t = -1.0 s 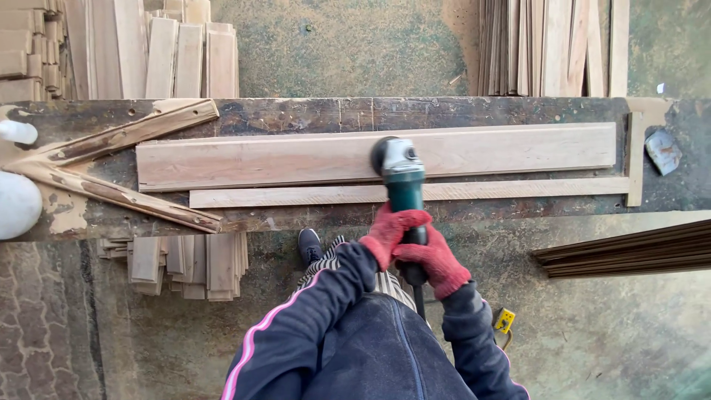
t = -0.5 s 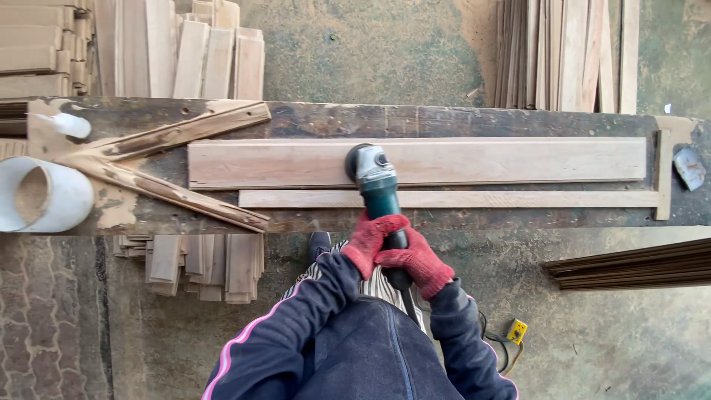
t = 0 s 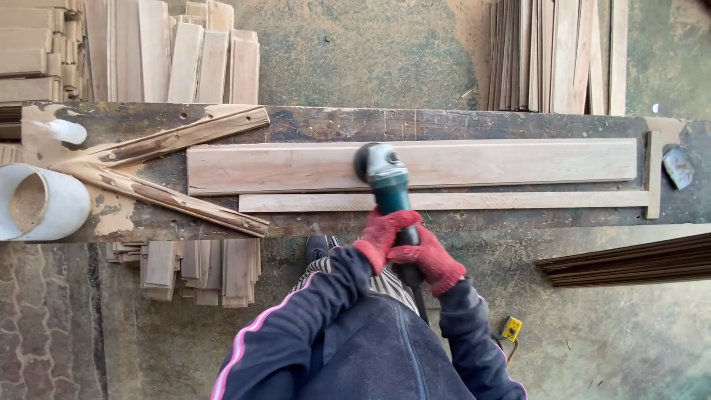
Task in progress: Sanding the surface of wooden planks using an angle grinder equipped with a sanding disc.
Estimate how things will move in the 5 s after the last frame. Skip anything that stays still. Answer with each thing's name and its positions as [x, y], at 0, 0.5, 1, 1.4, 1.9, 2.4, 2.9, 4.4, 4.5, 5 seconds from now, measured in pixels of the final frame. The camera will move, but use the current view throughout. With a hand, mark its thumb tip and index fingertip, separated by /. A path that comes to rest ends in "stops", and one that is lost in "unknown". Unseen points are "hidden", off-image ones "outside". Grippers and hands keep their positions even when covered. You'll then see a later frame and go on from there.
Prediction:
teal angle grinder with sanding disc: [391, 194] [376, 193] [460, 190] [426, 200] [333, 216] [415, 203] [410, 200] [424, 188] [401, 188] [299, 198]
left hand: [417, 217]/[402, 205] [403, 211]/[390, 203] [477, 214]/[463, 202] [453, 222]/[436, 211] [371, 225]/[356, 219] [437, 222]/[425, 213] [431, 217]/[418, 208] [443, 210]/[430, 199] [424, 206]/[411, 196] [333, 204]/[330, 205]
right hand: [384, 256]/[393, 235] [372, 255]/[382, 233] [434, 250]/[444, 234] [411, 264]/[420, 245] [337, 280]/[344, 250] [401, 266]/[412, 247] [398, 268]/[407, 248] [406, 252]/[414, 234] [386, 251]/[396, 232] [312, 262]/[316, 229]

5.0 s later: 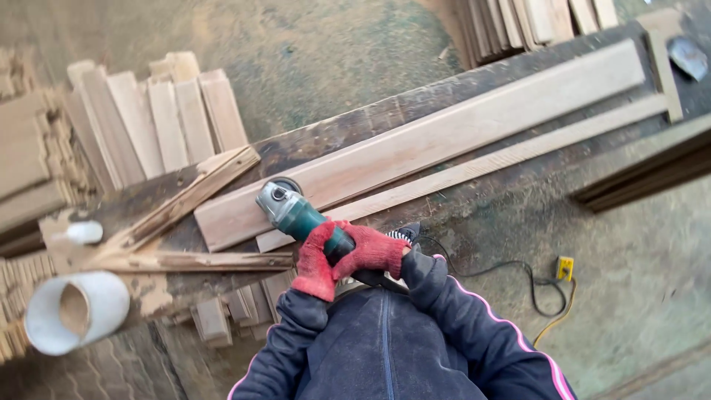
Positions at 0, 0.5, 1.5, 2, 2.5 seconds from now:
teal angle grinder with sanding disc: [302, 220] [411, 195] [514, 213] [667, 263] [659, 197]
left hand: [337, 215]/[336, 216] [436, 213]/[421, 203] [538, 237]/[516, 223] [663, 243]/[661, 272] [645, 200]/[645, 190]
right hand: [331, 279]/[328, 245] [406, 253]/[414, 232] [496, 263]/[498, 241] [674, 314]/[627, 282] [633, 229]/[635, 212]

